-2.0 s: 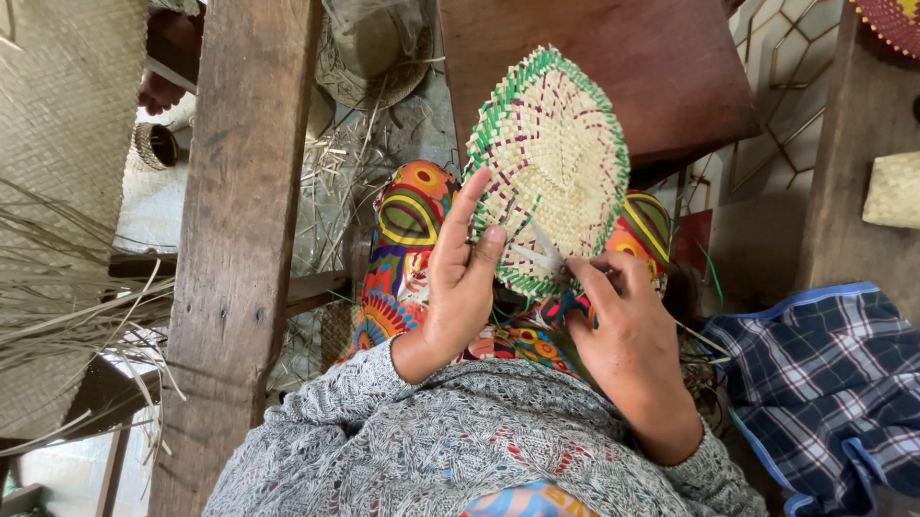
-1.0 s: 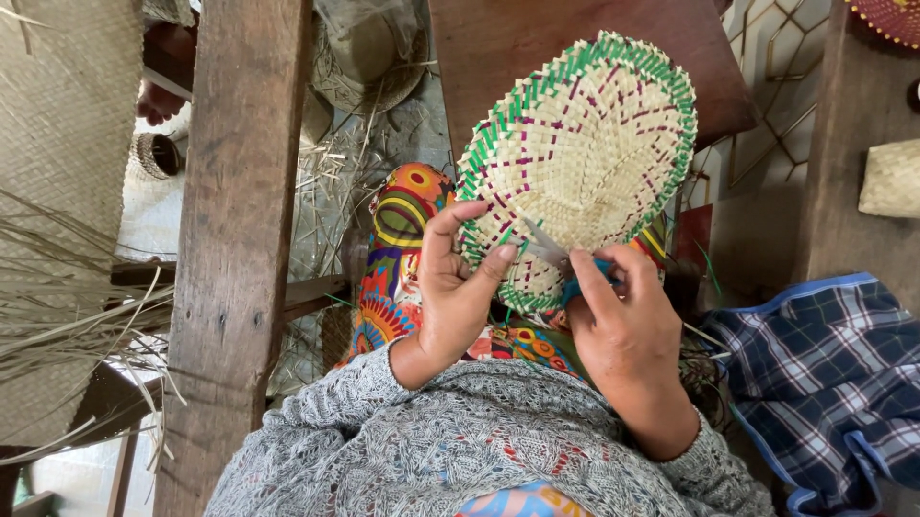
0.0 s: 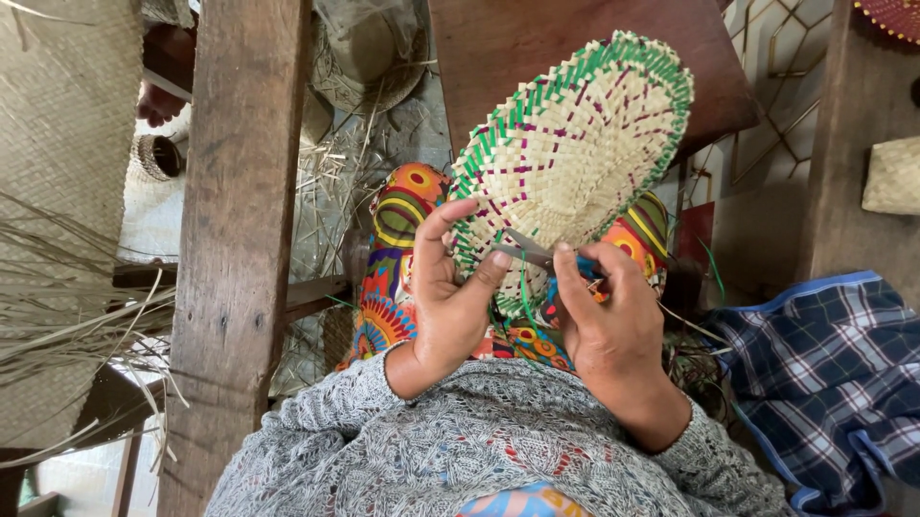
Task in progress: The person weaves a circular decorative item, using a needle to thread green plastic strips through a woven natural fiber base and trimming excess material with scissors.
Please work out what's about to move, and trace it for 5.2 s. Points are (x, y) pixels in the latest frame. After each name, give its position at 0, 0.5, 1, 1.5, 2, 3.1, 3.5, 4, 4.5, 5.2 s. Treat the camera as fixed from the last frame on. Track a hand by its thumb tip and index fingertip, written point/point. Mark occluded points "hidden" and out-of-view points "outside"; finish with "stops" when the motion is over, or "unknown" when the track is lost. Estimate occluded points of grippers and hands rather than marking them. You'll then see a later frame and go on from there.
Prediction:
round woven straw mat with green rim: (569, 165) (580, 171) (472, 200) (445, 216) stops
blue-handled scissors: (551, 260) (555, 266) (471, 247) (429, 267) (435, 264) (434, 265) (434, 269) (449, 270) (577, 134) (560, 128)
long green plastic strip: (525, 292) (521, 306) (468, 306) (432, 306) (431, 304) (430, 305) (431, 306) (426, 300) (516, 322) (516, 322)
left hand: (499, 254)/(463, 205) (496, 265)/(485, 269) (430, 246)/(438, 241) (417, 272)/(412, 269) (420, 270)/(415, 269) (423, 265)/(420, 262) (420, 267)/(419, 264) (420, 269)/(417, 265) (415, 252)/(383, 204) (417, 253)/(395, 218)
right hand: (574, 281)/(560, 250) (567, 283)/(564, 254) (492, 262)/(483, 246) (463, 287)/(450, 265) (461, 291)/(453, 264) (463, 303)/(451, 275) (460, 305)/(452, 282) (480, 314)/(465, 285) (602, 155)/(596, 143) (437, 275)/(443, 267)

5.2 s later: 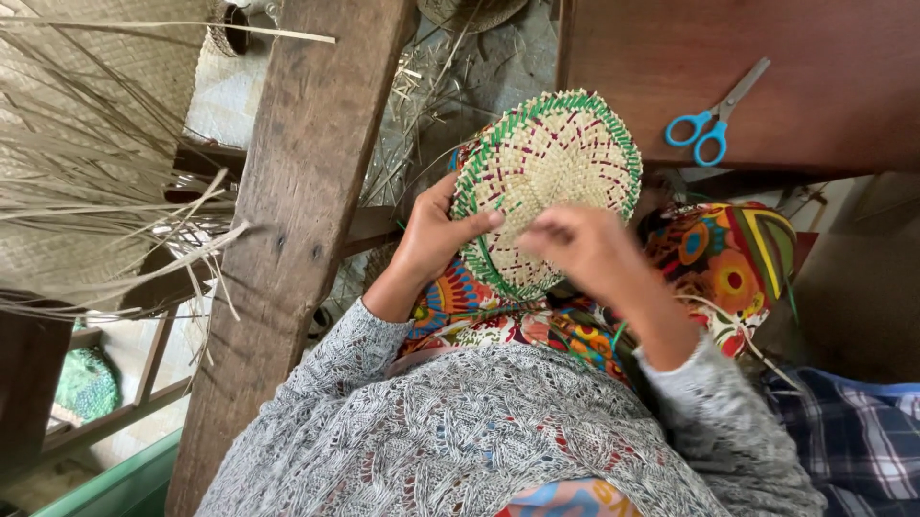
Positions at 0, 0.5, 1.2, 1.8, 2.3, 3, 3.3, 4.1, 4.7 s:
long metal needle: hidden hidden (570, 229) (515, 223) stops
long green plastic strip: (489, 258) (493, 235) (590, 242) (543, 265) (539, 274) (534, 256) (543, 243) (543, 240) (562, 232)
left hand: (504, 219)/(487, 172) (465, 188)/(471, 200) (491, 209)/(484, 197) (500, 217)/(482, 177) stops
right hand: (521, 251)/(528, 243) (498, 250)/(503, 252) (551, 224)/(560, 227) (521, 237)/(522, 234) (516, 236)/(515, 237) (519, 226)/(516, 241) (517, 227)/(513, 240) (516, 225)/(512, 238) (522, 224)/(516, 231)

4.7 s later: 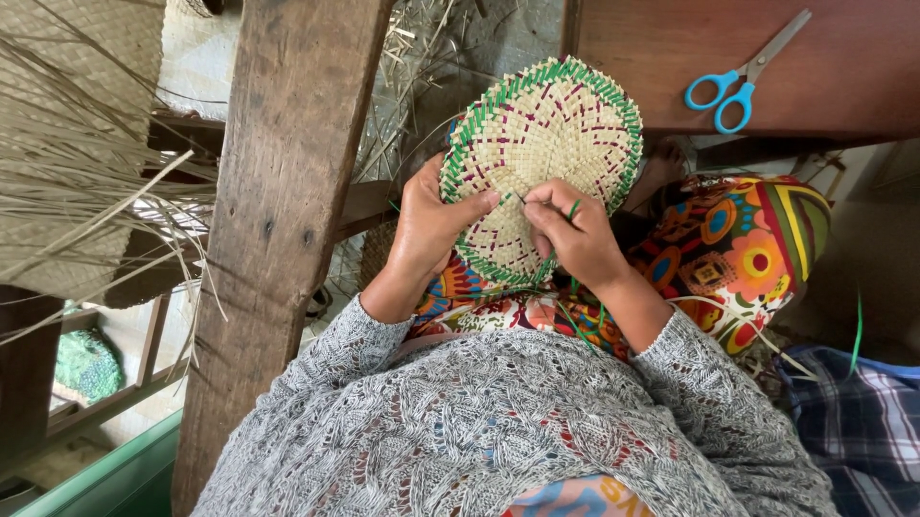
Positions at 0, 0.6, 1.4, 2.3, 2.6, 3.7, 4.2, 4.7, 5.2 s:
round woven straw mat with green rim: (542, 167) (569, 189) (560, 184) (574, 165) (545, 128) (629, 182) (655, 211) stops
long metal needle: (520, 200) (539, 226) (541, 202) hidden hidden hidden hidden (645, 217) (659, 213)
long green plastic strip: (572, 214) (604, 238) (595, 221) (724, 302) (871, 120) hidden (608, 149) (653, 189) (644, 201)
left hand: (502, 197)/(479, 155) (535, 227)/(533, 209) (501, 184)/(496, 180) (515, 222)/(512, 189) (490, 199)/(419, 126) (536, 199)/(555, 177) (602, 241)/(592, 205) (605, 258)/(597, 213) (601, 256)/(595, 215)
right hand: (529, 206)/(523, 213) (537, 222)/(543, 223) (630, 219)/(638, 209) (794, 230)/(749, 233) outside outside (642, 215)/(632, 201) (698, 200)/(684, 191) (727, 190)/(704, 200)

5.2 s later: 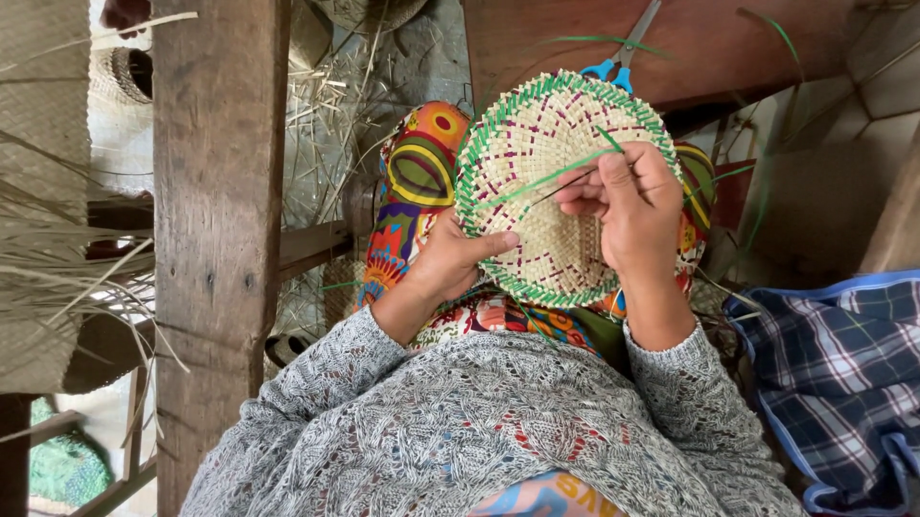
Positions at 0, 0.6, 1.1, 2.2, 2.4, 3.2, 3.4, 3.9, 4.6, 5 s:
long metal needle: (562, 188) (556, 194) (551, 202) (552, 207) (550, 206) (549, 208) (549, 208) (557, 205) (557, 205) (566, 213)
long green plastic strip: (546, 180) (552, 209) (585, 233) (600, 235) (599, 235) (598, 234) (598, 233) (591, 238) (590, 237) (570, 236)
left hand: (523, 239)/(511, 203) (523, 231)/(512, 212) (518, 227)/(511, 210) (524, 228)/(514, 204) (517, 229)/(506, 205) (525, 227)/(511, 205) (515, 218)/(505, 203) (514, 230)/(501, 207) (519, 226)/(506, 204) (507, 219)/(495, 197)
right hand: (612, 154)/(598, 168) (593, 161)/(590, 167) (583, 178)/(577, 185) (591, 177)/(582, 184) (588, 178)/(580, 184) (581, 180)/(574, 186) (584, 178)/(576, 187) (581, 181)/(575, 186) (582, 177)/(579, 182) (611, 178)/(607, 185)

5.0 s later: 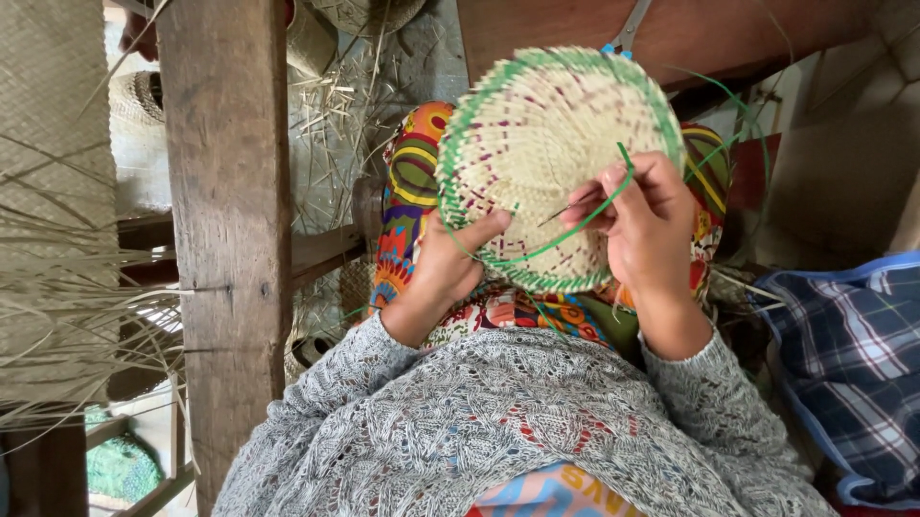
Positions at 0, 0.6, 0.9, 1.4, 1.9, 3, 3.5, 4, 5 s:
round woven straw mat with green rim: (558, 168) (522, 118) (521, 115) (518, 116) (510, 126) (513, 122) (509, 127) (503, 133) (510, 128)
long green plastic strip: (575, 230) (603, 244) (609, 246) (612, 250) (609, 251) (597, 243) (598, 247) (590, 246) (598, 252)
left hand: (510, 216)/(498, 193) (491, 198)/(493, 177) (491, 204)/(492, 178) (490, 207)/(489, 180) (492, 204)/(491, 218) (505, 216)/(489, 184) (510, 211)/(492, 181) (506, 217)/(494, 218) (500, 217)/(492, 241)
right hand: (613, 168)/(610, 176) (625, 180)/(622, 194) (623, 178)/(619, 195) (621, 179)/(619, 195) (616, 183)/(618, 194) (595, 179)/(596, 191) (599, 180)/(600, 192) (594, 187)/(598, 200) (601, 191)/(608, 202)

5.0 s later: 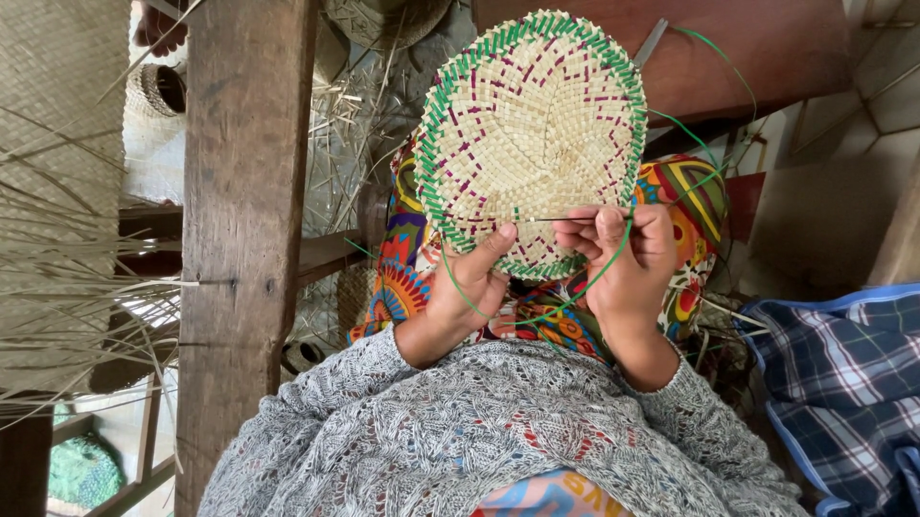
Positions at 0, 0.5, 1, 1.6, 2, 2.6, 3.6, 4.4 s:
left hand: (515, 227)/(505, 250) (521, 220)/(512, 239) (519, 214)/(508, 230) (519, 206)/(508, 220) (520, 211)/(505, 232) (510, 231)/(498, 256) (514, 229)/(502, 251) (509, 229)/(500, 248)
right hand: (609, 209)/(615, 220) (607, 200)/(610, 211) (627, 197)/(627, 208) (631, 198)/(629, 208) (632, 199)/(629, 208) (605, 199)/(608, 205) stops

